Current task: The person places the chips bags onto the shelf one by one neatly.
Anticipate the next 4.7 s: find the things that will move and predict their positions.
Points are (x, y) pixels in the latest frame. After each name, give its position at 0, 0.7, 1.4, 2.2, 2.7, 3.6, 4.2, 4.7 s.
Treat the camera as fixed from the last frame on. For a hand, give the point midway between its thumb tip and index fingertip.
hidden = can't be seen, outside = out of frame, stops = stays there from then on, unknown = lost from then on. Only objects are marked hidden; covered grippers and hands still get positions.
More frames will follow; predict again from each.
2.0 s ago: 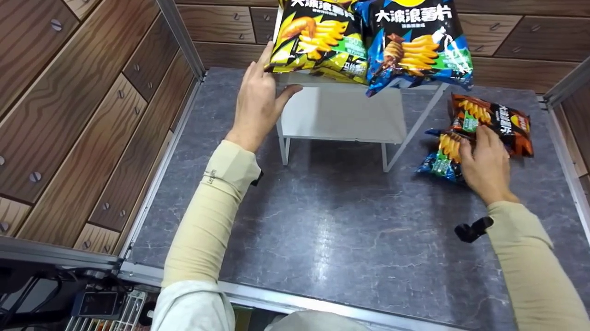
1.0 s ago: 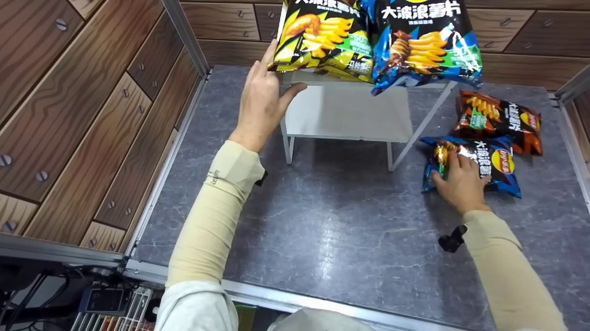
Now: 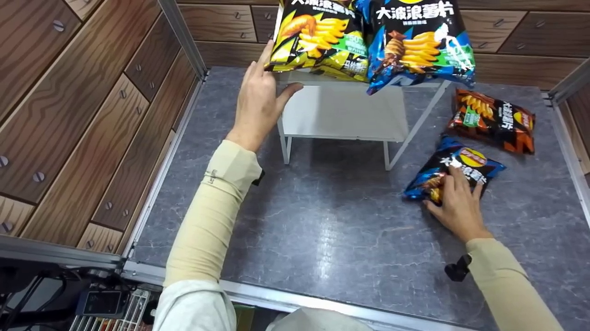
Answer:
blue and black chips bag: (454, 175) (451, 181) (450, 184) (448, 199) (430, 200) (362, 162) (347, 131) (340, 117)
right hand: (437, 194) (440, 196) (456, 196) (461, 218) (441, 217) (382, 176) (369, 142) (352, 136)

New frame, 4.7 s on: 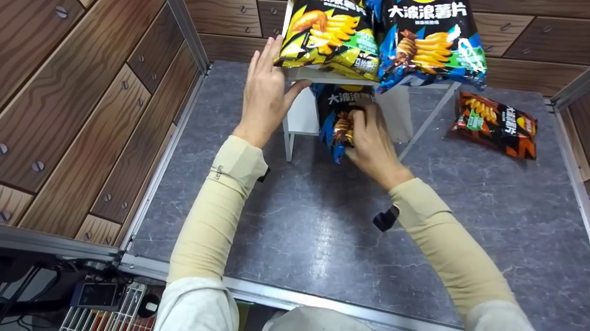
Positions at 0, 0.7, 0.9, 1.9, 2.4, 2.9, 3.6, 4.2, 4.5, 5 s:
blue and black chips bag: (347, 116) (330, 108) stops
right hand: (357, 136) (331, 128) (327, 125) (351, 133) (395, 157) (456, 157) (483, 147) (449, 141) (447, 147) (451, 146)

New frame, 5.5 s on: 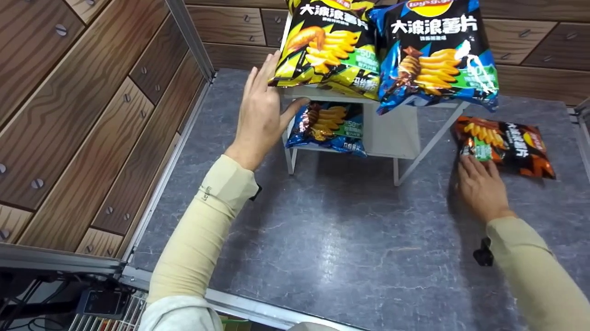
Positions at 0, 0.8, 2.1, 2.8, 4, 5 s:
red-orange and black chips bag: (503, 146) (490, 161) (482, 169) (474, 192) (464, 217) (439, 231)
right hand: (461, 178) (465, 203) (464, 187) (458, 206) (455, 231) (454, 244)

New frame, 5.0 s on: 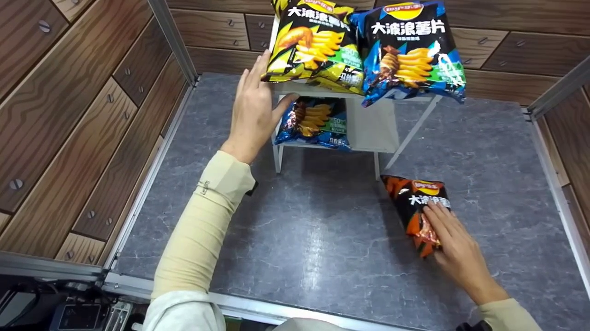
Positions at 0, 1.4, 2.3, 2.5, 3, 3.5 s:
red-orange and black chips bag: (421, 212) (387, 175) (374, 120) (371, 116) (370, 118) hidden
right hand: (434, 229) (412, 189) (386, 120) (382, 116) (364, 126) unknown

